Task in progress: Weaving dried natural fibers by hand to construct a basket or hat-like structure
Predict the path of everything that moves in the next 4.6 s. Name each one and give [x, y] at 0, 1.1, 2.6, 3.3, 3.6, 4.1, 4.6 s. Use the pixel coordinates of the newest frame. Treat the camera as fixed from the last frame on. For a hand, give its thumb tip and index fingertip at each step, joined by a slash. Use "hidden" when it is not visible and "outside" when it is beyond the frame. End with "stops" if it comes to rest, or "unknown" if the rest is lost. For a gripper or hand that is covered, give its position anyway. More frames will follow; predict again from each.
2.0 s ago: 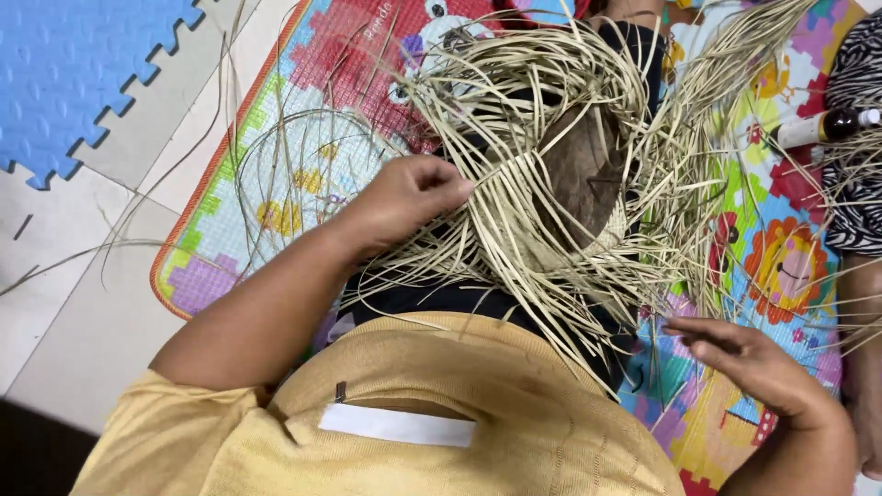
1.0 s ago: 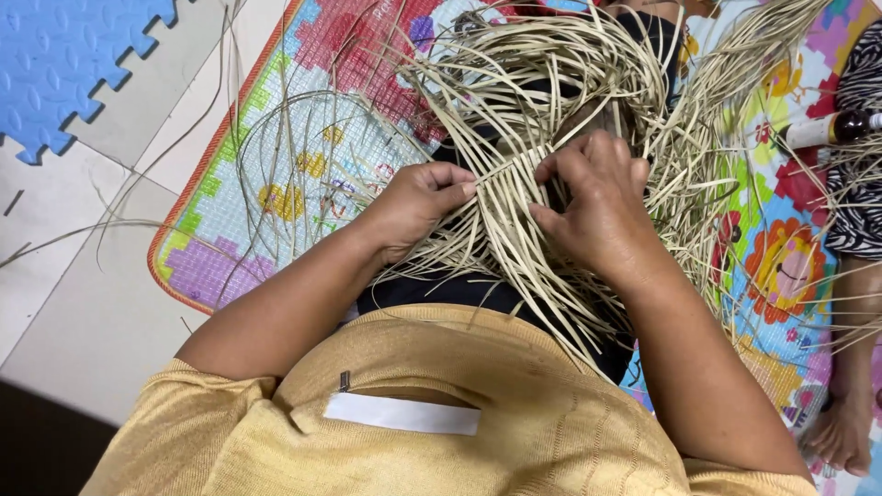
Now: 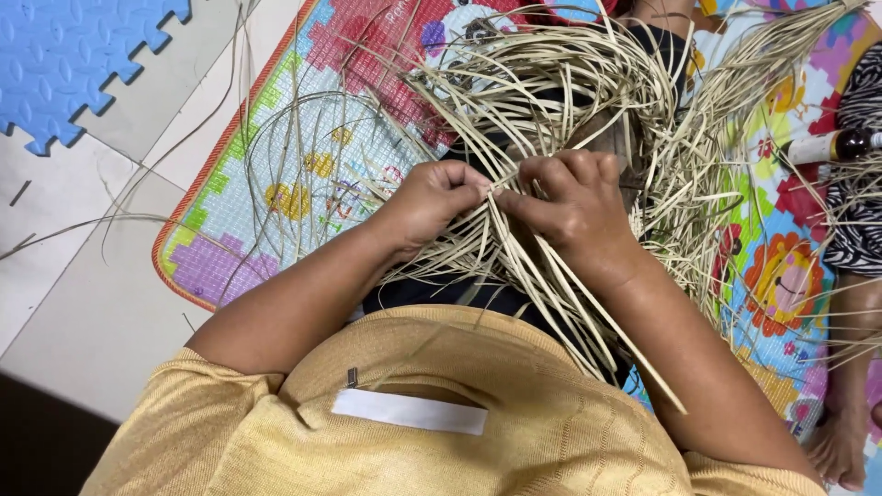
left hand: [479, 196]/[491, 190] [492, 194]/[494, 197] [497, 183]/[491, 193] [500, 188]/[496, 193] [499, 175]/[497, 187] [502, 193]/[500, 191] [508, 180]/[502, 178]
right hand: [506, 207]/[505, 200] [506, 193]/[504, 183] [526, 207]/[512, 204] [522, 184]/[517, 179] [523, 200]/[515, 191] [498, 171]/[496, 157] [518, 178]/[519, 172]

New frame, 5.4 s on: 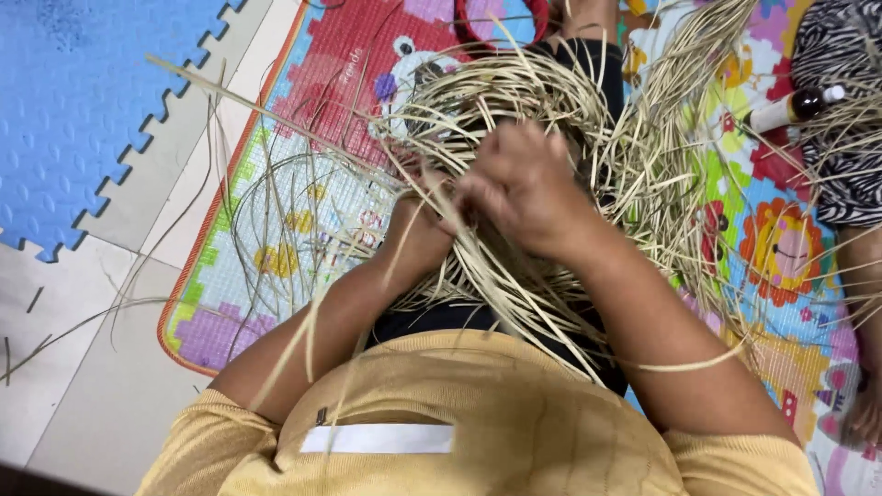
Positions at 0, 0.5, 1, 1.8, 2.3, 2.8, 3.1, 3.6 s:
partly woven straw basket on wooden form: [517, 190] [519, 210] [524, 197] [531, 186] [531, 185] [536, 196] stops
left hand: [468, 197]/[458, 200] [384, 88]/[395, 125] [439, 223]/[438, 224] [498, 169]/[465, 163] [490, 145]/[451, 156] [502, 168]/[480, 164] [495, 167]/[481, 160] [438, 180]/[425, 160]
right hand: [462, 181]/[473, 184] [504, 306]/[506, 314] [534, 306]/[542, 311] [518, 237]/[514, 196] [514, 255]/[536, 240] [556, 311]/[573, 317] [616, 348]/[621, 358] [648, 382]/[646, 384]

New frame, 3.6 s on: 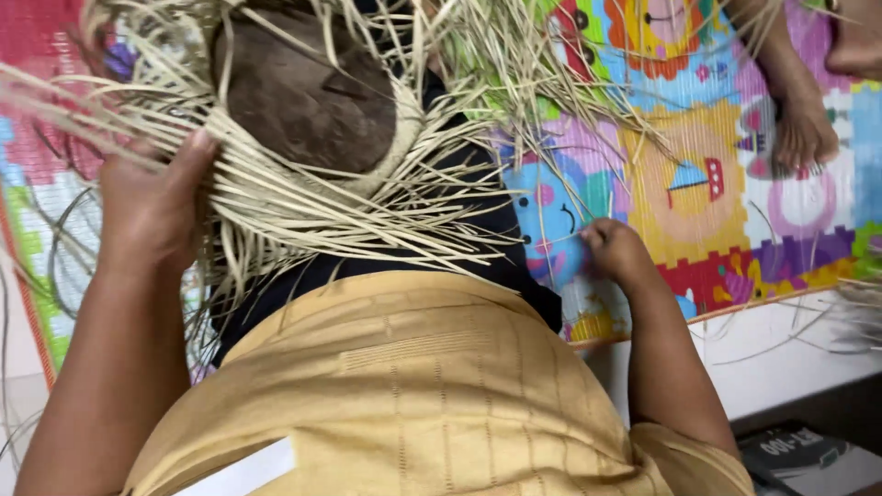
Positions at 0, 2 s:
partly woven straw basket on wooden form: [296, 117] [334, 125]
single dried fiber strand: [582, 214] [612, 237]
left hand: [204, 153]/[186, 137] [95, 319]/[141, 303]
right hand: [586, 240]/[587, 242] [618, 213]/[618, 209]

